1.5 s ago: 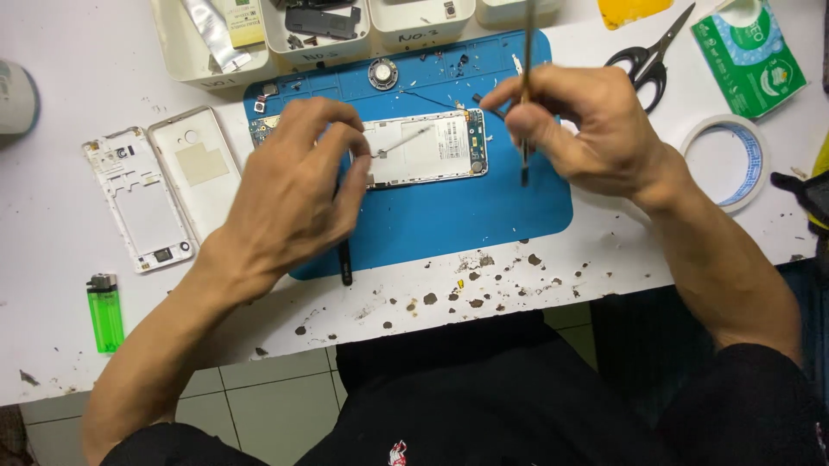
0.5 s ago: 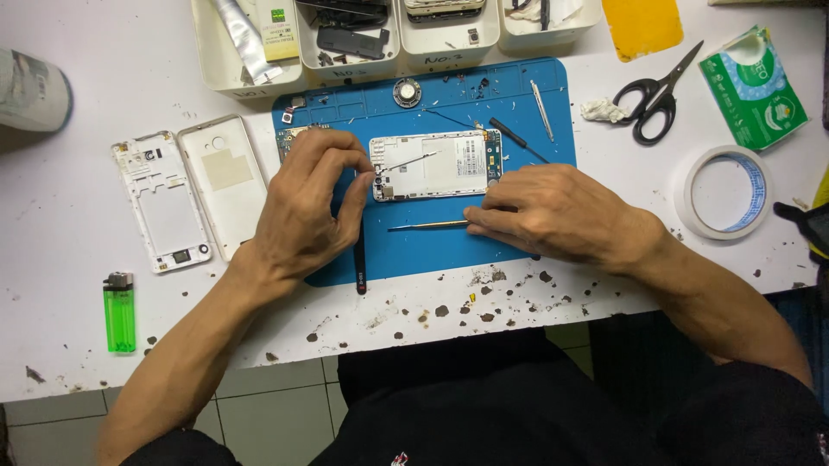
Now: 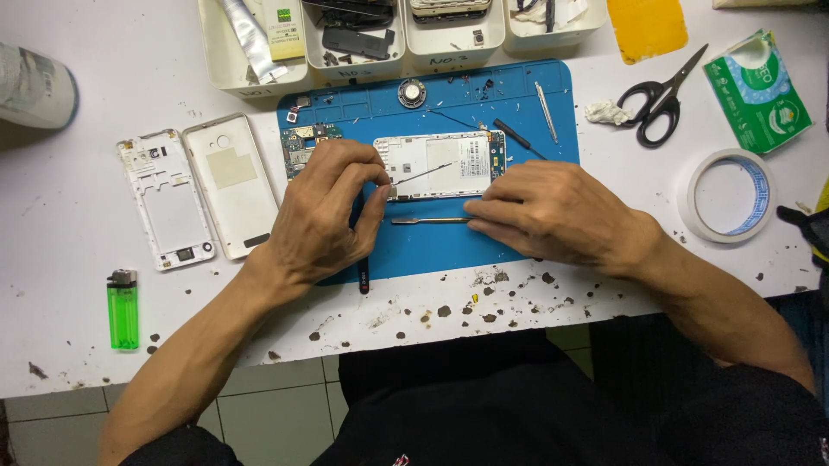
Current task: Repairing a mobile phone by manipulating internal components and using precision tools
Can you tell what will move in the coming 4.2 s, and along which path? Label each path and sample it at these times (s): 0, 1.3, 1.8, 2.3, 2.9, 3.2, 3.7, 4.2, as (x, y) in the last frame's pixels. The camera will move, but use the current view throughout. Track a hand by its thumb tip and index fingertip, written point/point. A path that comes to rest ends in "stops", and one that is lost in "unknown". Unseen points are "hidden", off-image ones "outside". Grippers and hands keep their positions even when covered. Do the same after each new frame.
thin silver flex strip: (420, 175) (429, 217) (437, 206) (452, 181) (443, 213) (442, 222) stops
left hand: (383, 179)/(384, 183) (425, 214)/(418, 197) (412, 206)/(415, 196) (393, 185)/(400, 180) (423, 212)/(436, 211) (430, 218)/(443, 219) (424, 217)/(434, 223) (427, 222)/(443, 227)
right hand: (475, 221)/(480, 220) (445, 213)/(436, 212) (460, 203)/(450, 202) (482, 184)/(479, 185) (466, 209)/(462, 211) (455, 221)/(451, 223) (458, 219)/(456, 222) (458, 219)/(450, 226)

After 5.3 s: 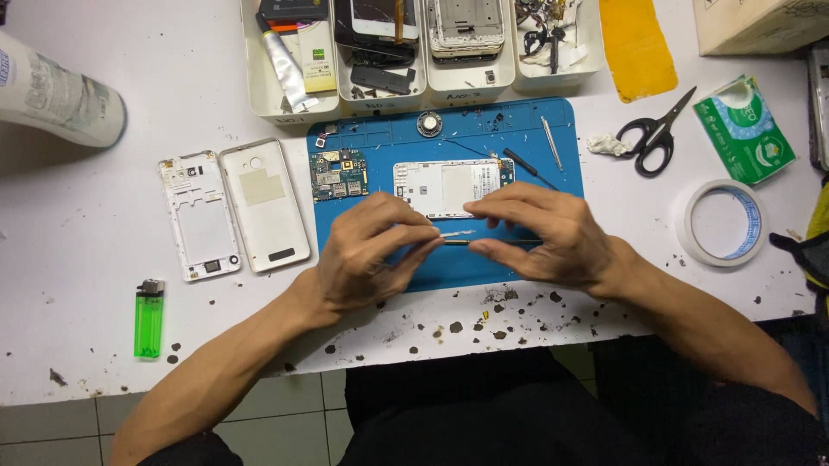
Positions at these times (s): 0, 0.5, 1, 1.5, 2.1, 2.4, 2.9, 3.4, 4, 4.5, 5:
thin silver flex strip: (453, 234) (455, 236) (453, 233) (453, 215) (453, 218) (456, 216) (454, 216) (452, 212) (463, 193) (466, 206) (347, 161)
left hand: (435, 234)/(435, 238) (441, 240)/(447, 238) (444, 236)/(444, 236) (419, 209)/(424, 209) (422, 212)/(423, 221) (417, 208)/(416, 221) (420, 208)/(416, 223) (412, 204)/(409, 217) (403, 197)/(386, 156) (453, 212)/(445, 195) (348, 174)/(335, 165)
right hand: (473, 234)/(469, 213) (468, 238)/(462, 238) (466, 238)/(462, 236) (484, 216)/(485, 216) (479, 215)/(481, 217) (492, 207)/(491, 212) (488, 209)/(484, 210) (491, 206)/(490, 208) (495, 196)/(503, 187) (489, 207)/(493, 197) (509, 182)/(516, 172)

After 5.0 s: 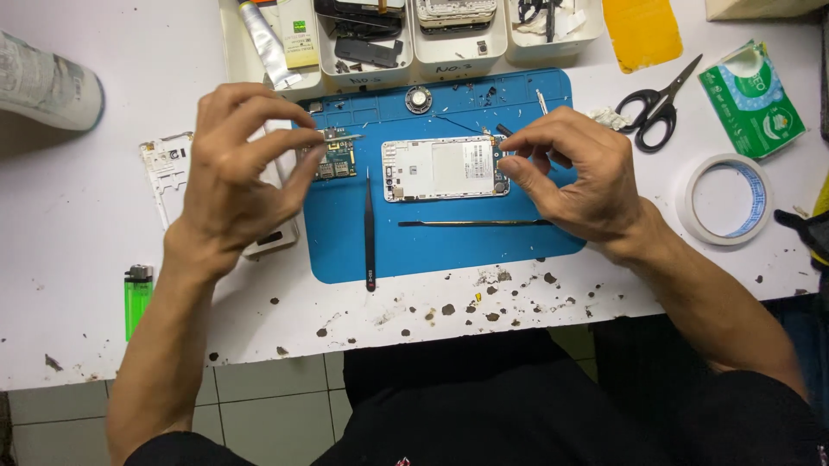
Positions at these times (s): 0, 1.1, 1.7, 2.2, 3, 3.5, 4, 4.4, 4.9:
metal pry tool: (474, 223) (474, 223) (474, 223) (474, 223) (474, 223) (474, 223) (479, 223) (480, 225) (497, 225)
left hand: (333, 153)/(318, 144) (317, 150)/(311, 139) (407, 204)/(387, 137) (411, 206)/(397, 139) (409, 204)/(398, 144) (410, 204)/(397, 144) (410, 205)/(397, 141) (411, 205)/(396, 144) (407, 210)/(393, 128)
right hand: (500, 159)/(508, 148) (502, 155)/(509, 144) (495, 201)/(497, 115) (496, 204)/(497, 127) (512, 142)/(501, 133) (520, 201)/(520, 179) (510, 233)/(508, 227) (510, 230)/(515, 229) (527, 224)/(531, 227)

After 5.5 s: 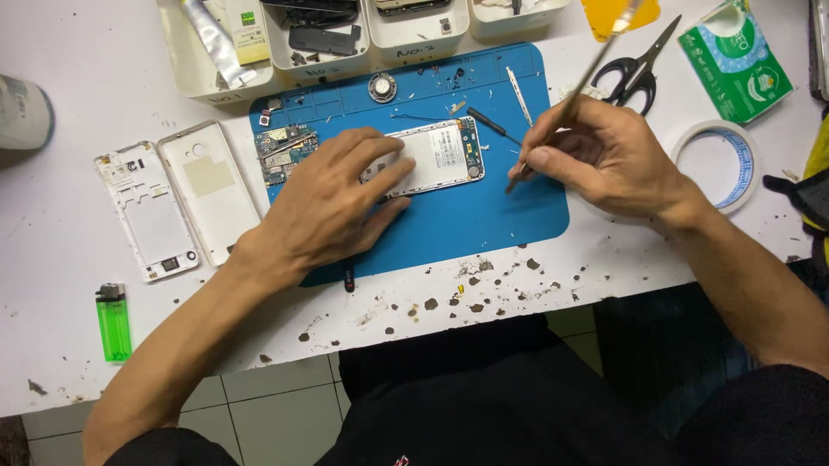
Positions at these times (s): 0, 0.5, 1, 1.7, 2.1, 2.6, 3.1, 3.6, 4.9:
metal pry tool: (573, 96) (594, 130) (591, 163) (573, 227) (573, 229) (570, 235) (625, 163) (573, 179) (566, 189)
left hand: (409, 199)/(405, 162) (415, 194)/(422, 169) (417, 189)/(422, 169) (417, 192)/(424, 172) (417, 192)/(424, 172) (417, 193)/(425, 176) (417, 192)/(422, 173) (452, 187)/(464, 166) (454, 188)/(467, 168)
right hand: (529, 172)/(522, 152) (518, 168)/(523, 152) (514, 179)/(522, 162) (516, 211)/(489, 197) (521, 201)/(493, 196) (513, 201)/(489, 198) (559, 190)/(535, 191) (559, 190)/(549, 170) (529, 191)/(522, 175)

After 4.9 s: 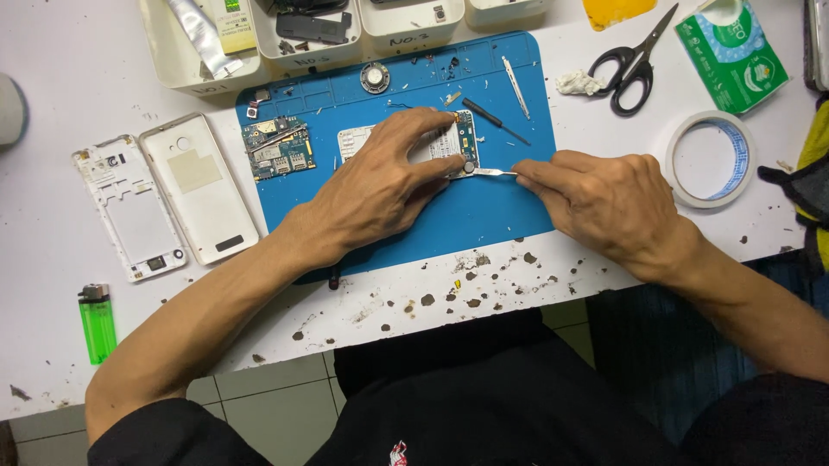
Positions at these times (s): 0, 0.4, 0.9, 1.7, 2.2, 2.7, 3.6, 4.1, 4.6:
metal pry tool: (563, 180) (564, 181) (565, 178) (564, 181) (566, 180) (589, 161) (584, 127) (586, 119) (573, 123)
left hand: (449, 181)/(462, 160) (450, 182)/(463, 161) (450, 181)/(466, 162) (451, 179)/(462, 159) (451, 181)/(461, 159) (446, 182)/(449, 143) (445, 186)/(442, 152) stops
right hand: (525, 182)/(518, 167) (527, 185)/(516, 165) (529, 185)/(515, 164) (533, 180)/(505, 164) (529, 182)/(505, 164) (542, 165)/(531, 147) (510, 137)/(515, 120) (495, 126)/(527, 139) (505, 135)/(505, 126)

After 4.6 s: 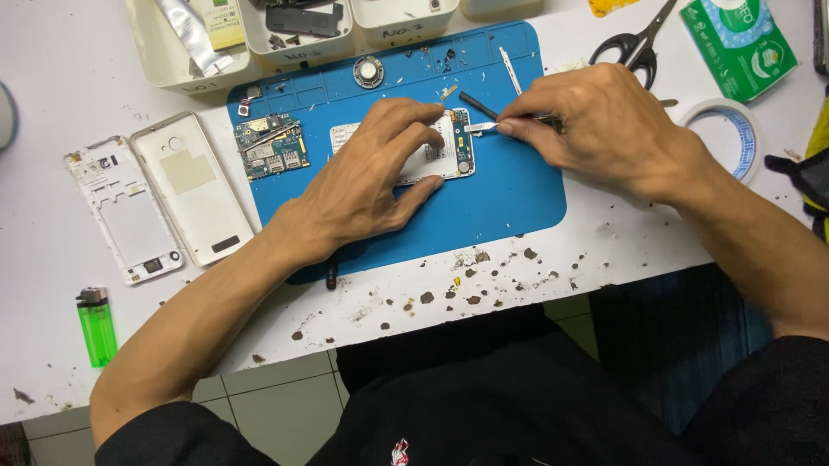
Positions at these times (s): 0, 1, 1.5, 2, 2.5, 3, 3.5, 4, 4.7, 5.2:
metal pry tool: (573, 115) (557, 115) (555, 116) (551, 117) (560, 126) (559, 138) stops
left hand: (443, 181)/(435, 150) (451, 182)/(452, 108) (453, 183)/(451, 107) (452, 183)/(445, 115) (453, 189)/(446, 121) (454, 190)/(445, 128) (453, 189)/(449, 131) (453, 193)/(446, 140) stops
right hand: (503, 129)/(503, 119) (495, 120)/(496, 106) (493, 126)/(496, 116) (486, 126)/(497, 122) (490, 137)/(499, 130) (491, 144)/(504, 145) (494, 143)/(506, 137) (504, 147)/(509, 137) (504, 157)/(510, 145) (501, 155)/(511, 148)

